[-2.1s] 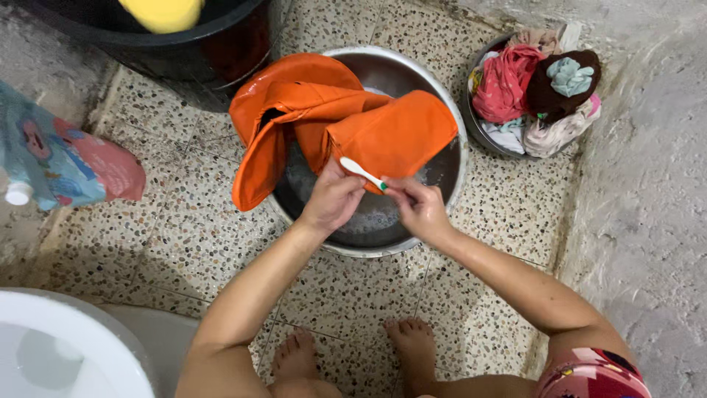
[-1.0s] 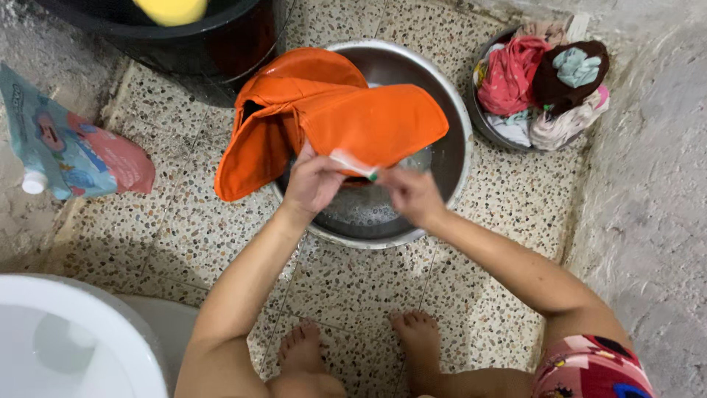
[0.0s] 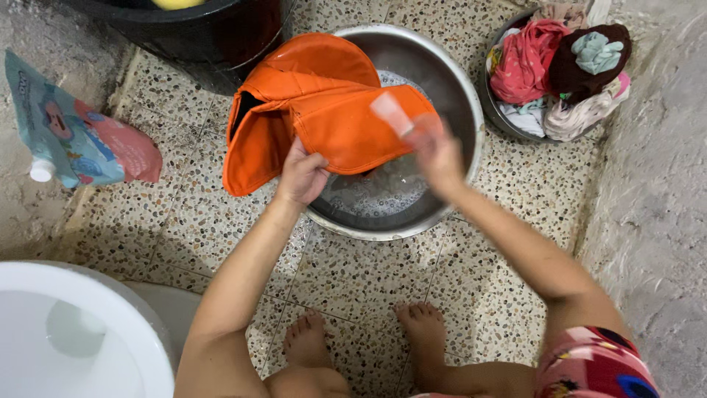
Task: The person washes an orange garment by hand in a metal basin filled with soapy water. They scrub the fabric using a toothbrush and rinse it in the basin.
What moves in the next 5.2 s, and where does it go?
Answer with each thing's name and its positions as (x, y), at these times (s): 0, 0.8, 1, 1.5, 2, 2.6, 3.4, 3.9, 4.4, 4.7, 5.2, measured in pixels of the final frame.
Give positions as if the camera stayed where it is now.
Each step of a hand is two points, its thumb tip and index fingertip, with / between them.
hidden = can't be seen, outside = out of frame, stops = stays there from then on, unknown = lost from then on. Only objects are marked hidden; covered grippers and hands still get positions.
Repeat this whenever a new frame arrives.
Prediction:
orange garment: (318, 111) (315, 110) (314, 114) (319, 111) (327, 109) (335, 116) (320, 109) (319, 111) (320, 119) (325, 113) (322, 112)
white and green toothbrush: (409, 129) (358, 157) (404, 134) (397, 181) (440, 158) (433, 122) (380, 145) (384, 138) (390, 142) (401, 133) (383, 161)
left hand: (327, 160)/(324, 120) (338, 171)/(337, 130) (329, 174)/(330, 132) (332, 163)/(333, 130) (364, 133)/(380, 128) (371, 115)/(406, 101) (345, 112)/(386, 98) (343, 123)/(374, 120) (355, 148)/(364, 140) (370, 158)/(376, 134) (344, 137)/(374, 127)
right hand: (417, 138)/(412, 131) (388, 154)/(379, 151) (413, 142)/(410, 142) (401, 187)/(397, 185) (424, 146)/(428, 160) (445, 137)/(438, 128) (394, 143)/(394, 145) (400, 136)/(398, 138) (389, 148)/(384, 146) (403, 158)/(389, 143) (392, 154)/(395, 159)

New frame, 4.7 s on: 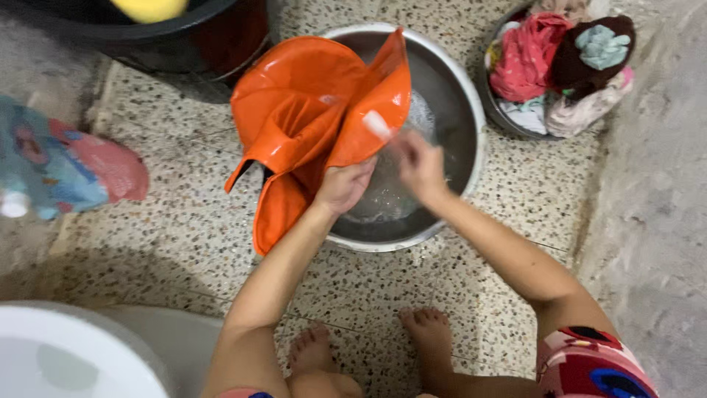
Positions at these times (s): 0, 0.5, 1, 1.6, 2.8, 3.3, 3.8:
orange garment: (312, 119) (308, 119) (302, 123) (303, 131) (290, 136) (276, 132) (271, 130)
white and green toothbrush: (391, 137) (374, 166) (421, 135) (411, 146) (322, 198) (314, 173) (307, 153)
left hand: (361, 164)/(366, 139) (332, 143)/(363, 132) (327, 152)/(343, 137) (326, 193)/(326, 162) (305, 221)/(309, 188) (296, 180)/(278, 162) (277, 183)/(267, 160)
right hand: (395, 162)/(379, 148) (383, 158)/(386, 163) (416, 138)/(416, 140) (413, 154)/(412, 140) (335, 196)/(329, 193) (370, 189)/(368, 187) (328, 133)/(327, 135)

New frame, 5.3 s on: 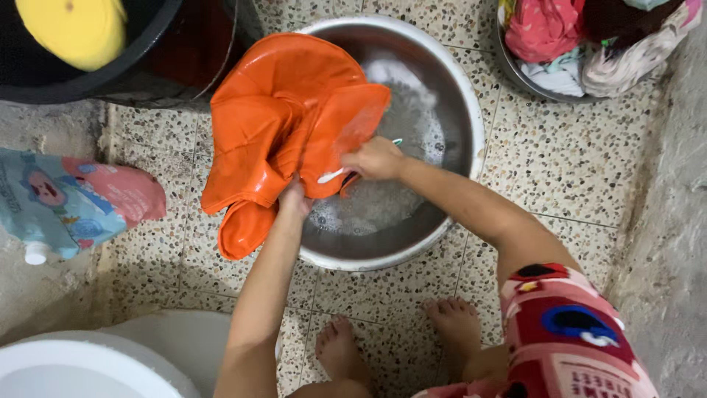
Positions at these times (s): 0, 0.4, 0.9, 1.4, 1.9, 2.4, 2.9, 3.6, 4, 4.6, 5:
orange garment: (287, 130) (291, 127) (287, 129) (288, 138) (288, 135) (288, 126) (291, 130) (270, 131) (274, 129) stops
white and green toothbrush: (348, 168) (383, 117) (398, 121) (375, 199) (375, 192) (363, 172) (421, 127) (345, 125) (413, 120) (333, 141) (316, 168)
left hand: (295, 169)/(301, 164) (300, 165)/(298, 161) (342, 172)/(346, 167) (326, 182)/(348, 167) (320, 180)/(335, 163) (320, 181)/(329, 170) (313, 192)/(303, 179) (314, 174)/(313, 157) (297, 142)/(301, 121) (281, 143)/(304, 124) (274, 146)/(294, 127)
right hand: (354, 156)/(343, 151) (390, 132)/(390, 129) (396, 134)/(396, 126) (393, 201)/(375, 198) (390, 194)/(376, 191) (380, 176)/(370, 170) (400, 136)/(401, 134) (341, 111)/(346, 108) (383, 131)/(382, 121) (334, 158)/(331, 156) (333, 164)/(327, 161)

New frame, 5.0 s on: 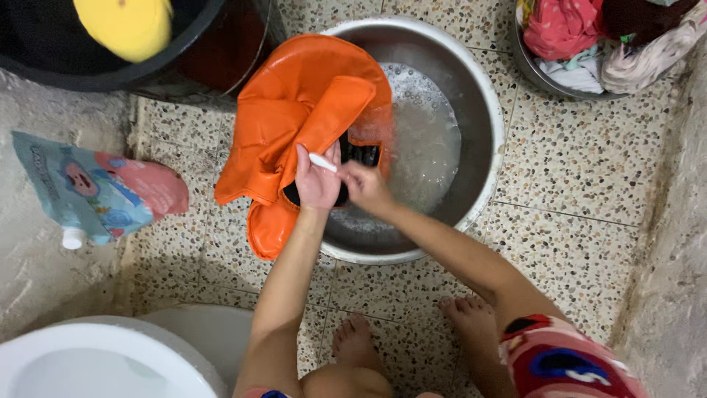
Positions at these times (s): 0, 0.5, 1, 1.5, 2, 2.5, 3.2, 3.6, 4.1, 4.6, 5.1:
white and green toothbrush: (336, 169) (336, 165) (420, 114) (358, 134) (357, 144) (352, 143) (329, 159) (392, 122) (329, 166) (384, 130) (383, 132)
left hand: (297, 147)/(317, 129) (294, 147)/(316, 129) (308, 155)/(319, 139) (326, 162)/(323, 143) (284, 159)/(315, 138) (280, 161)/(309, 141) (280, 155)/(309, 136) (289, 157)/(308, 136) (289, 155)/(314, 137) (301, 160)/(327, 143) (306, 198)/(331, 172)
right hand: (352, 166)/(346, 163) (346, 166)/(342, 166) (417, 120)/(417, 120) (349, 148)/(351, 149) (348, 152)/(351, 160) (341, 153)/(344, 154) (347, 159)/(340, 151) (392, 138)/(391, 132) (343, 160)/(339, 158) (377, 123)/(382, 130) (360, 141)/(365, 125)

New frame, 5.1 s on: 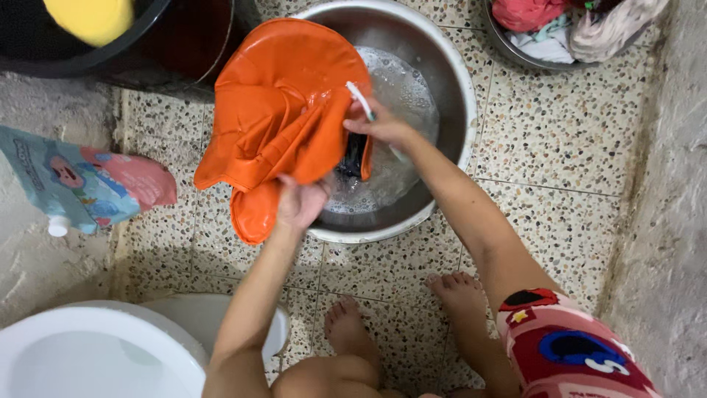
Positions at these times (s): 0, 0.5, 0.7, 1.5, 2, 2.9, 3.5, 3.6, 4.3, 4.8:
orange garment: (285, 119) (300, 119) (305, 119) (298, 105) (292, 107) (294, 108) (297, 106) (297, 106) (297, 107) (297, 117)
white and green toothbrush: (370, 115) (377, 89) (381, 83) (307, 162) (324, 116) (314, 142) (331, 131) (299, 163) (409, 106) (405, 94)
left hand: (293, 181)/(319, 156) (286, 184)/(281, 157) (277, 182)/(268, 149) (278, 165)/(279, 142) (287, 173)/(282, 145) (289, 171)/(283, 141) (291, 170)/(285, 144) (292, 168)/(286, 147) (321, 167)/(304, 181) (341, 116)/(338, 83)
right hand: (347, 124)/(352, 108) (362, 110)/(370, 113) (366, 107)/(369, 108) (327, 138)/(333, 141) (315, 132)/(315, 138) (318, 148)/(324, 151) (335, 138)/(337, 136) (316, 159)/(316, 160) (398, 107)/(399, 99) (405, 100)/(408, 97)

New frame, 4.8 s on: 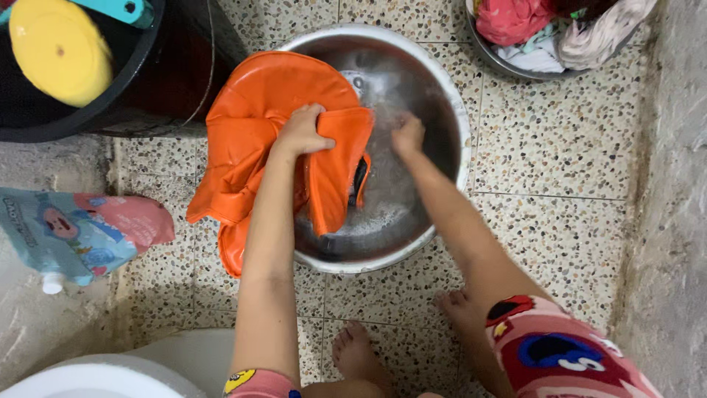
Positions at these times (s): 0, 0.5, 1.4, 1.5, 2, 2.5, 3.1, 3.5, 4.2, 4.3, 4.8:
orange garment: (285, 149) (289, 147) (280, 155) (278, 154) (279, 160) (279, 160) (278, 166) (277, 163) stops
white and green toothbrush: (389, 116) (380, 102) (336, 142) (323, 173) (305, 180) (367, 109) (317, 173) (308, 182) (361, 100) (392, 113) (308, 146)
left hand: (329, 144)/(323, 112) (341, 160)/(334, 134) (304, 195)/(281, 153) (301, 197)/(284, 153) (304, 210)/(293, 165) (302, 202)/(288, 157) (307, 196)/(287, 144) (303, 202)/(289, 153) (292, 194)/(270, 143) (293, 183)/(285, 142) (299, 183)/(290, 147)
right hand: (391, 120)/(394, 116) (367, 116)/(364, 110) (346, 145)/(344, 142) (336, 166)/(331, 165) (307, 169)/(316, 168) (371, 112)/(375, 115) (335, 164)/(317, 164) (326, 171)/(309, 170) (364, 107)/(361, 102) (389, 118)/(387, 111) (314, 157)/(314, 161)

